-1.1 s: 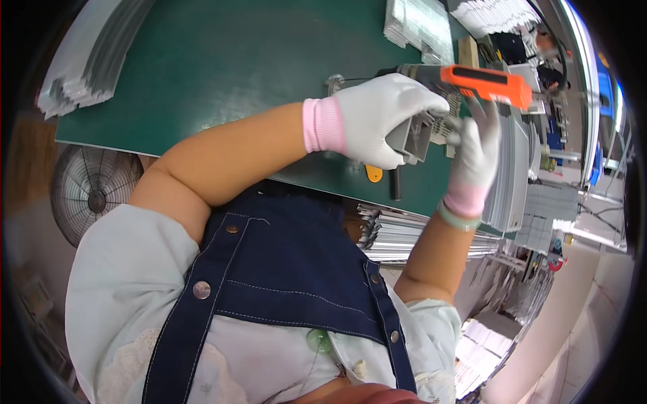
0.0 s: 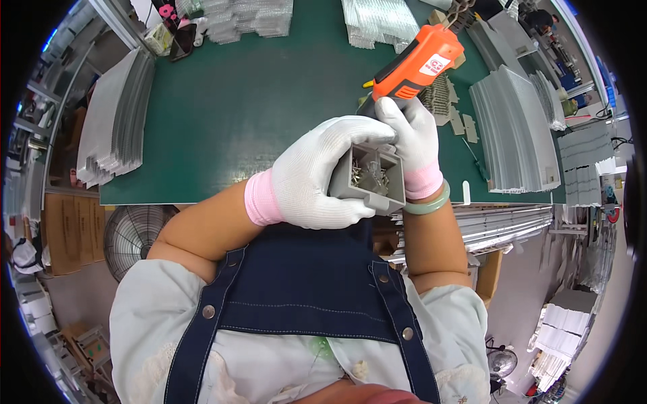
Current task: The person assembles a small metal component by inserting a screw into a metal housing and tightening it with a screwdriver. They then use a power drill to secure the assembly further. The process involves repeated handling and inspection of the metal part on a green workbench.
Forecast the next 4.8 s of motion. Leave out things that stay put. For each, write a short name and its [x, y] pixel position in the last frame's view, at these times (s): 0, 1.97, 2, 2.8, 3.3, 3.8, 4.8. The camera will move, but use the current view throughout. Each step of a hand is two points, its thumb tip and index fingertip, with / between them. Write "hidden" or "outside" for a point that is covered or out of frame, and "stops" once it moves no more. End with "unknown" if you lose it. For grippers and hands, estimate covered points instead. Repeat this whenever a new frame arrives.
orange power screwdriver with grey screw hopper: [394, 89] [432, 192] [435, 192] [435, 184] [434, 187] [439, 198] [445, 67]
left hand: [357, 211]/[387, 136] [387, 252]/[424, 225] [388, 253]/[426, 226] [391, 244]/[424, 215] [389, 252]/[425, 223] [394, 261]/[430, 230] [404, 191]/[442, 132]
right hand: [376, 101]/[373, 100] [418, 192]/[419, 190] [420, 194]/[421, 192] [419, 186]/[422, 188] [419, 188]/[420, 188] [427, 192]/[428, 192] [482, 174]/[489, 150]

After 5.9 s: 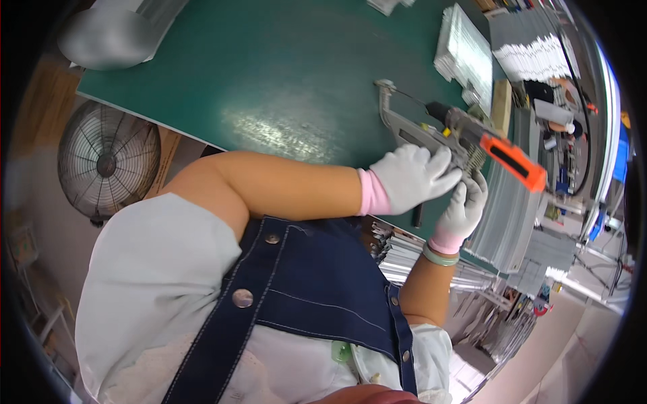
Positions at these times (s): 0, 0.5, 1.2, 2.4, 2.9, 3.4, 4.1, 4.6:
orange power screwdriver with grey screw hopper: [473, 134] [467, 120] [470, 113] stops
left hand: [431, 182]/[453, 169] [425, 180]/[451, 162] [422, 176]/[454, 159] stops
right hand: [456, 183]/[458, 178] [446, 182]/[449, 171] [439, 186]/[451, 176] [449, 179]/[453, 173] [446, 184]/[450, 176] [446, 187]/[450, 180] [456, 183]/[457, 176] [454, 171]/[457, 169]

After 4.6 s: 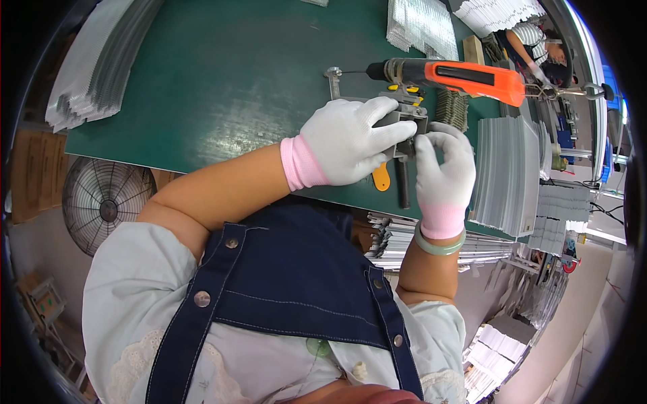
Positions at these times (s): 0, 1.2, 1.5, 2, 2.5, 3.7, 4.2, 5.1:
orange power screwdriver with grey screw hopper: [417, 72] [419, 74] [419, 72] [422, 79] [424, 81] [466, 101] [473, 114] [480, 118]
left hand: [379, 151]/[411, 126] [379, 152]/[412, 127] [378, 151]/[411, 125] [378, 158]/[412, 132] [378, 161]/[414, 133] [429, 173]/[437, 118] [428, 191]/[435, 127] [442, 194]/[449, 131]
right hand: [418, 139]/[422, 137] [423, 163]/[424, 146] [417, 158]/[415, 141] [416, 160]/[416, 148] [421, 149]/[424, 143] [412, 181]/[427, 166] [431, 189]/[427, 190] [447, 191]/[438, 193]

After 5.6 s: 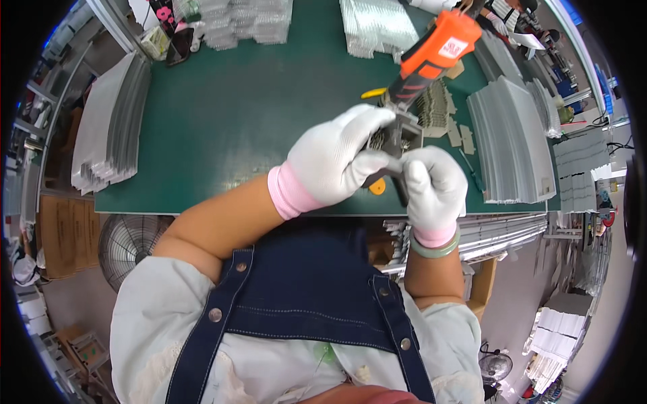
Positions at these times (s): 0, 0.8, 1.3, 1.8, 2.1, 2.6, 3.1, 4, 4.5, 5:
orange power screwdriver with grey screw hopper: [407, 89] [406, 91] [404, 89] [401, 93] [402, 94] [399, 99] [401, 100] [406, 110] [397, 116] [403, 122]
green-handled screwdriver: [474, 176] [474, 176] [474, 176] [474, 176] [474, 176] [474, 176] [477, 178] [475, 212] [450, 210] [467, 203]
left hand: [390, 167]/[386, 113] [389, 160]/[384, 111] [385, 158]/[382, 115] [381, 178]/[380, 128] [382, 174]/[382, 131] [382, 203]/[378, 138] [374, 209]/[375, 147] [383, 219]/[384, 157] [380, 225]/[381, 171] [377, 227]/[379, 171]
right hand: [403, 162]/[402, 168] [399, 160]/[397, 168] [399, 159]/[396, 163] [393, 182]/[390, 189] [393, 176]/[392, 180] [390, 185]/[387, 175] [474, 189]/[482, 189] [489, 224]/[527, 193] [418, 204]/[456, 154] [448, 203]/[488, 152]

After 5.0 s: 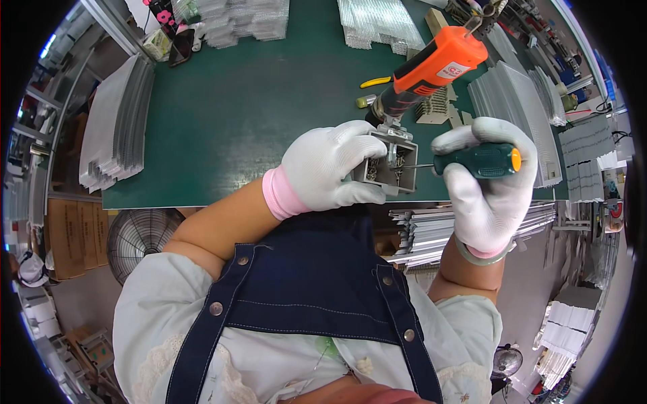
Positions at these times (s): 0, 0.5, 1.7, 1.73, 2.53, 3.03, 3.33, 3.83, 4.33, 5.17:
orange power screwdriver with grey screw hopper: [398, 100] [406, 109] [421, 136] [424, 137] [410, 110] [408, 113] [415, 116] [406, 107] [409, 107] [405, 97]
green-handled screwdriver: [460, 163] [460, 160] [532, 242] [544, 244] [471, 242] [449, 225] [562, 280] [448, 246] [471, 182] [478, 199]
left hand: [378, 207]/[378, 149] [381, 217]/[384, 164] [404, 239]/[391, 191] [405, 244]/[394, 196] [390, 223]/[379, 170] [396, 228]/[380, 174] [398, 228]/[383, 177] [390, 219]/[377, 169] [394, 216]/[382, 168] [395, 203]/[378, 158]
right hand: [444, 171]/[480, 117] [436, 178]/[460, 131] [548, 232]/[530, 256] [586, 252]/[562, 272] [450, 212]/[467, 226] [428, 187]/[451, 201] [578, 307]/[558, 294] [456, 229]/[463, 236] [442, 149]/[465, 152] [477, 173]/[492, 177]

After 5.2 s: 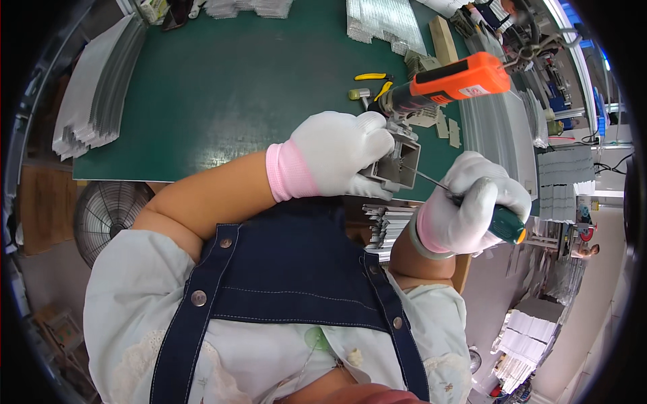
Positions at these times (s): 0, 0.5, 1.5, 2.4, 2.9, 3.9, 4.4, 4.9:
orange power screwdriver with grey screw hopper: [408, 98] [409, 100] [406, 95] [421, 120] [414, 104] [426, 97] [409, 96] [427, 104]
green-handled screwdriver: [475, 208] [472, 172] [488, 236] [547, 283] [468, 225] [452, 233] [446, 218] [450, 244]
left hand: [382, 200]/[371, 152] [379, 200]/[372, 152] [381, 193]/[368, 144] [383, 218]/[377, 171] [378, 203]/[373, 152] [402, 200]/[387, 154] [392, 188]/[397, 146] [394, 190]/[434, 149]
right hand: [478, 184]/[489, 190] [458, 143]/[471, 152] [521, 244]/[515, 231] [564, 312]/[542, 295] [456, 197]/[483, 207] [454, 226]/[472, 229] [423, 216]/[452, 210] [418, 277]/[450, 247]

